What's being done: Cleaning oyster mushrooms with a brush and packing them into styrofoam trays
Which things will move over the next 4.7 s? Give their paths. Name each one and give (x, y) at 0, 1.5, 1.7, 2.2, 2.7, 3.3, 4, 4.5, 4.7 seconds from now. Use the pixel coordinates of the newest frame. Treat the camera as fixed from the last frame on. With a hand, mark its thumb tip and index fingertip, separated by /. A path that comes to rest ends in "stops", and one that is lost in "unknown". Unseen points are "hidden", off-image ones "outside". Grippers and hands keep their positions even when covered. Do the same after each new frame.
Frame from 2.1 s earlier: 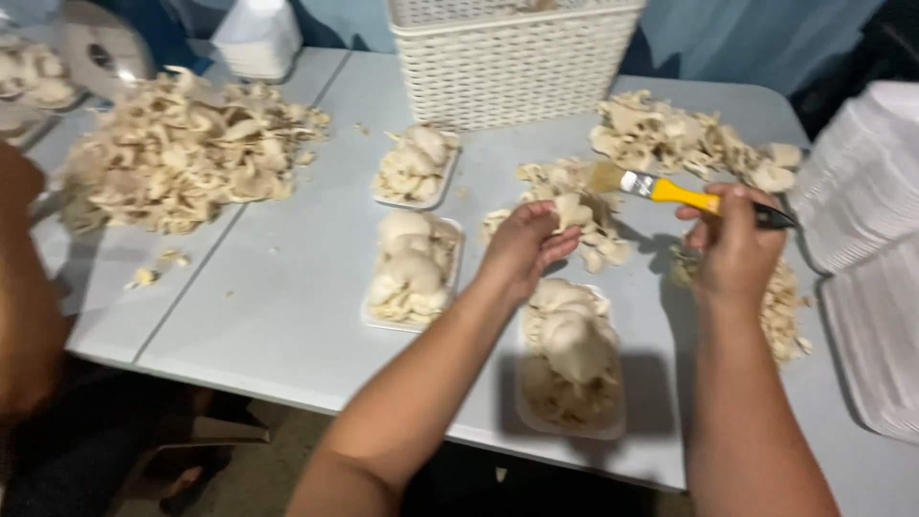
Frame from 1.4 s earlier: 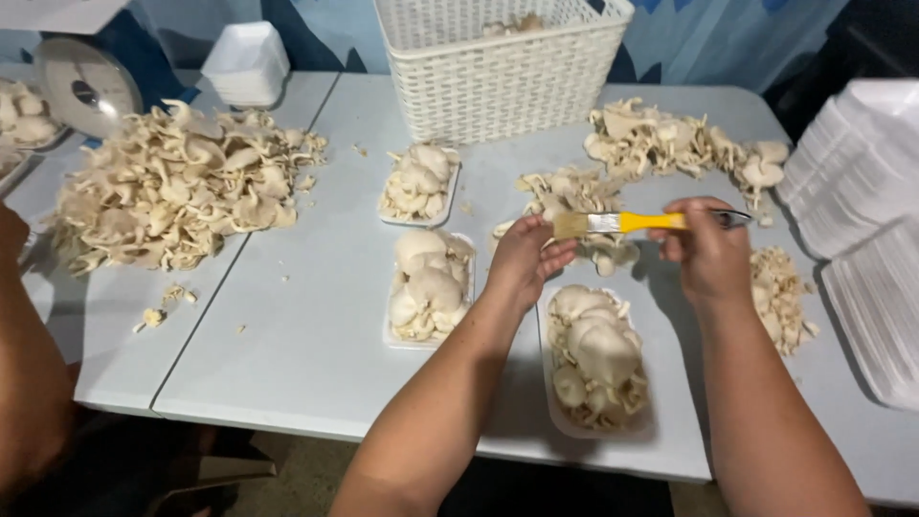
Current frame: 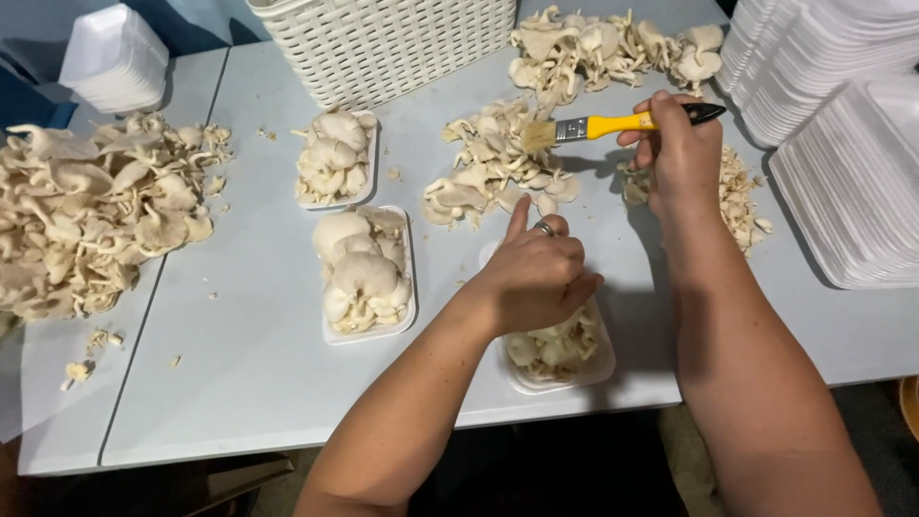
yellow and black brush: (617, 124) (619, 122) (620, 123) (625, 118) (637, 114) (636, 115) (596, 141) (601, 133) (579, 156)
left hand: (595, 283)/(559, 291) (624, 324)/(591, 311) (619, 325)/(586, 313) (585, 291)/(616, 281) (526, 197)/(540, 203) (538, 202)/(539, 199) (477, 190)/(487, 182) stops
right hand: (658, 96)/(637, 109) (661, 94)/(639, 105) (661, 96)/(641, 106) (667, 94)/(647, 103) (680, 92)/(664, 102) (679, 91)/(660, 101) (642, 107)/(624, 121) (647, 106)/(631, 120) (620, 122)/(605, 135)

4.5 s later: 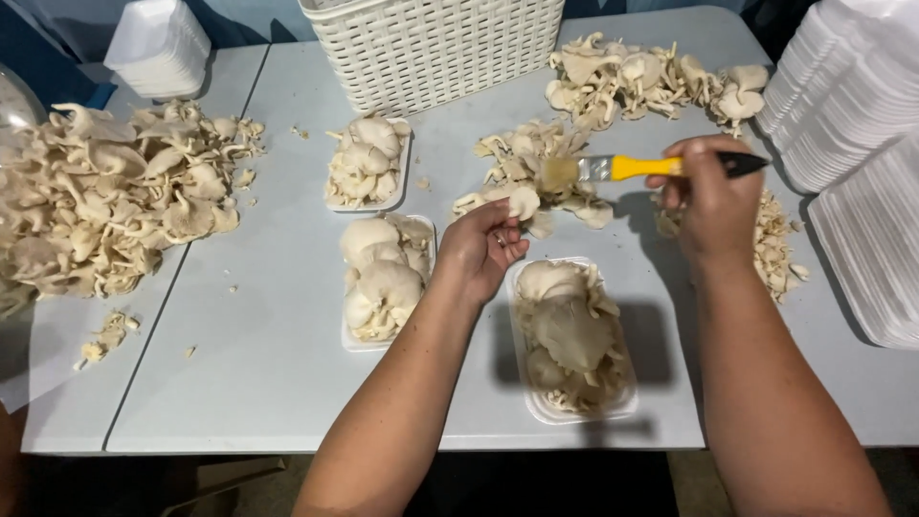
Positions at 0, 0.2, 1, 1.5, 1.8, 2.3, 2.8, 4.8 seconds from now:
yellow and black brush: (643, 167) (620, 187) (656, 167) (660, 165) (660, 165) (666, 160) (655, 161) (671, 158)
foam tray full of mushrooms: (572, 340) (572, 340) (572, 340) (572, 340) (572, 340) (572, 340) (567, 337) (264, 297)
left hand: (507, 212)/(508, 206) (510, 214)/(513, 202) (615, 302)/(602, 359) (599, 413)/(617, 396) (586, 408)/(612, 390) (522, 403)/(510, 357) (548, 394)/(518, 353) (245, 338)/(253, 313)
right hand: (695, 144)/(677, 156) (667, 157)/(648, 169) (701, 143)/(686, 152) (702, 140)/(686, 150) (701, 140)/(685, 150) (712, 138)/(698, 143) (702, 137)/(686, 148) (699, 148)/(684, 149)

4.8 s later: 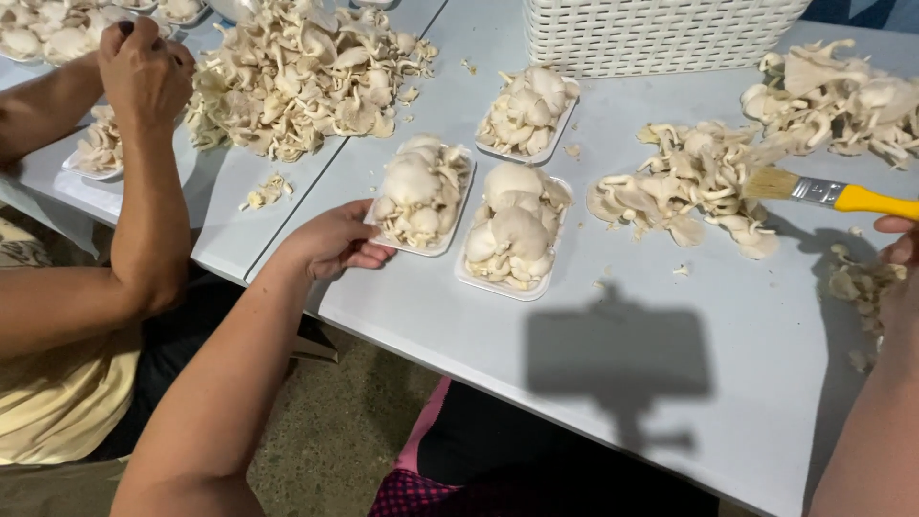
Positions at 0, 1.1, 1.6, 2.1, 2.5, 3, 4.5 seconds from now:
yellow and black brush: (883, 204) (888, 204) (870, 214) (857, 209) (859, 210) (855, 211) outside
foam tray full of mushrooms: (422, 197) (443, 115) (462, 103) stops
white foam tray: hidden hidden hidden outside outside outside (773, 421)
left hand: (381, 230)/(390, 213) (395, 150)/(389, 125) (403, 123)/(390, 116) outside outside outside (683, 500)/(691, 493)
right hand: outside/(907, 199) outside outside/(913, 208) (885, 206)/(861, 209) (889, 205)/(869, 203) (883, 206)/(864, 209) outside

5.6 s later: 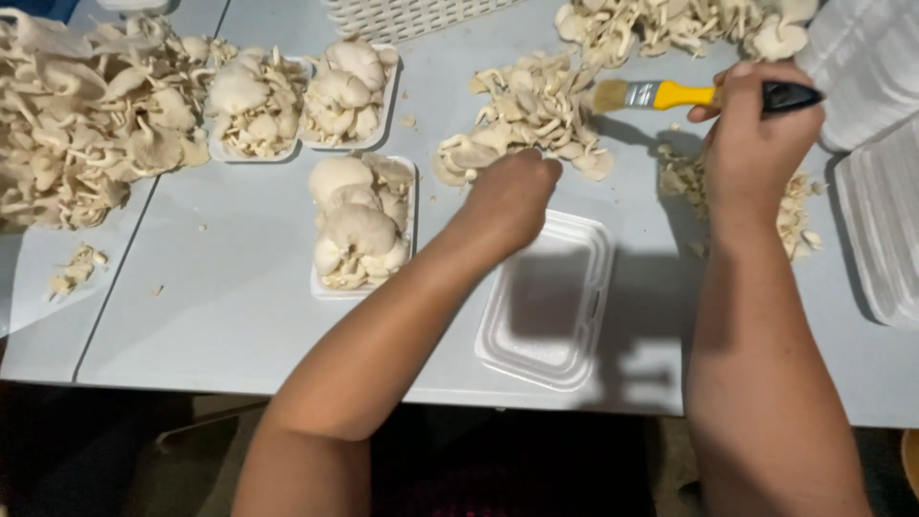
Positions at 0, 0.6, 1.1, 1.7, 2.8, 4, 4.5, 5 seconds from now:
yellow and black brush: (692, 96) (681, 98) (676, 101) (677, 99) (701, 108) (703, 102) (675, 108) (659, 122)
white foam tray: (546, 299) (546, 345) stops
small oyster mushroom: hidden hidden hidden (551, 179) (566, 229) (547, 285) stops
left hand: (516, 195)/(543, 193) (507, 194)/(527, 192) (510, 194)/(525, 197) (521, 191)/(536, 193) (561, 217)/(536, 233) (532, 192)/(546, 192) (506, 188)/(528, 187) (518, 178)/(530, 192)
right hand: (743, 66)/(734, 80) (723, 69)/(706, 88) (722, 71)/(711, 88) (726, 70)/(711, 91) (752, 77)/(734, 85) (751, 69)/(729, 86) (719, 74)/(702, 92) (709, 82)/(686, 98)

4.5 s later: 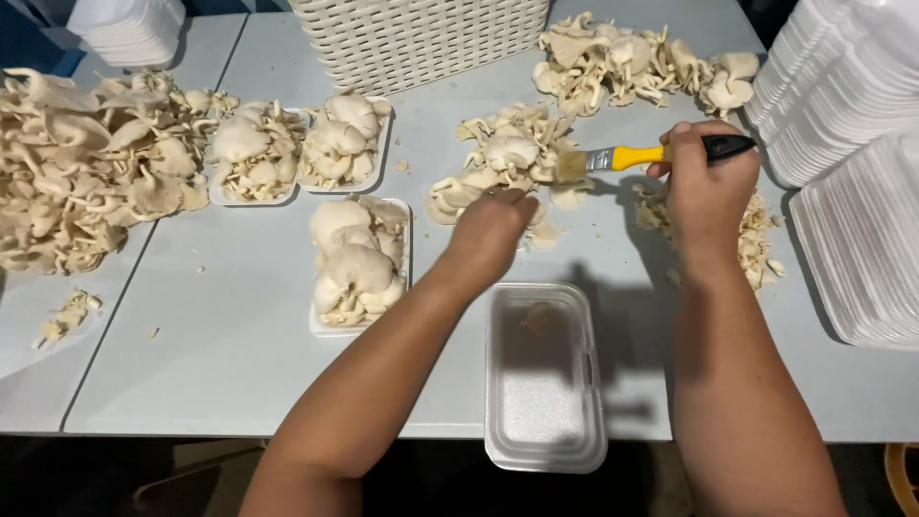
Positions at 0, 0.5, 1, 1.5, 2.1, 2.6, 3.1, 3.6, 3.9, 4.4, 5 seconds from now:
yellow and black brush: (646, 155) (633, 168) (605, 182) (636, 174) (641, 169) (638, 169) (643, 183) (618, 186) (626, 181) (643, 171) (658, 162)
small oyster mushroom: hidden (515, 210) (511, 219) (523, 234) (538, 301) stops
small oyster mushroom: hidden hidden hidden hidden hidden (520, 217) (524, 225) (519, 228) (517, 227) (533, 266) (551, 312)
left hand: (497, 227)/(517, 226) (509, 218)/(520, 231) (502, 225)/(509, 219) (502, 238)/(523, 225) (501, 247)/(507, 267) (494, 225)/(509, 222) (512, 234)/(515, 226) (499, 230)/(505, 232) (495, 226)/(506, 210) (552, 313)/(552, 318) (490, 237)/(504, 238)
right hand: (681, 127)/(668, 141) (674, 134)/(655, 147) (640, 146)/(627, 162) (666, 143)/(655, 151) (673, 138)/(660, 146) (674, 137)/(662, 148) (682, 145)/(675, 154) (659, 147)/(649, 158) (664, 146)/(654, 156) (677, 141)/(667, 145) (693, 137)/(678, 140)

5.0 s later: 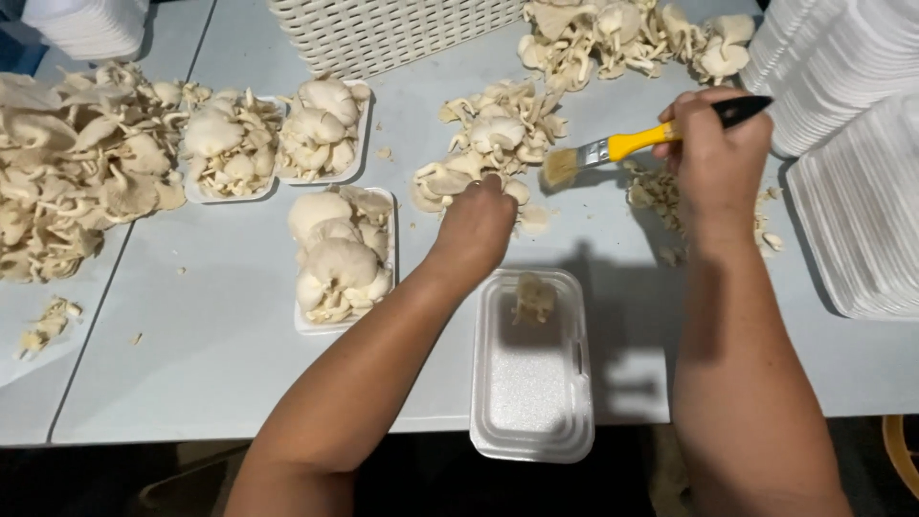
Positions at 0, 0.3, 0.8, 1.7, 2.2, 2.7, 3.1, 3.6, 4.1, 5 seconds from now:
yellow and black brush: (646, 138) (638, 147) (611, 162) (633, 163) (706, 155) (701, 134) (648, 148) (647, 143) (673, 194) (655, 145)
small oyster mushroom: hidden (514, 213) (505, 211) (538, 302) (528, 305) stops
flat-capped oyster mushroom: (534, 218) (534, 218) (534, 218) (534, 218) (534, 218) (533, 218) (522, 196) (519, 199) (517, 207) (513, 209)
left hand: (476, 224)/(491, 225) (505, 210)/(510, 206) (494, 208)/(504, 215) (526, 296)/(511, 318) (517, 276)/(525, 294) (498, 230)/(510, 239) (506, 204)/(516, 189) (500, 203)/(511, 190) (497, 212)/(507, 203) (490, 218)/(504, 205)
right hand: (682, 110)/(666, 114) (682, 107)/(660, 122) (645, 122)/(631, 137) (657, 135)/(647, 140) (734, 111)/(728, 129) (728, 100)/(722, 111) (700, 103)/(691, 118) (693, 106)/(685, 114) (678, 161)/(664, 177) (696, 102)/(695, 108)

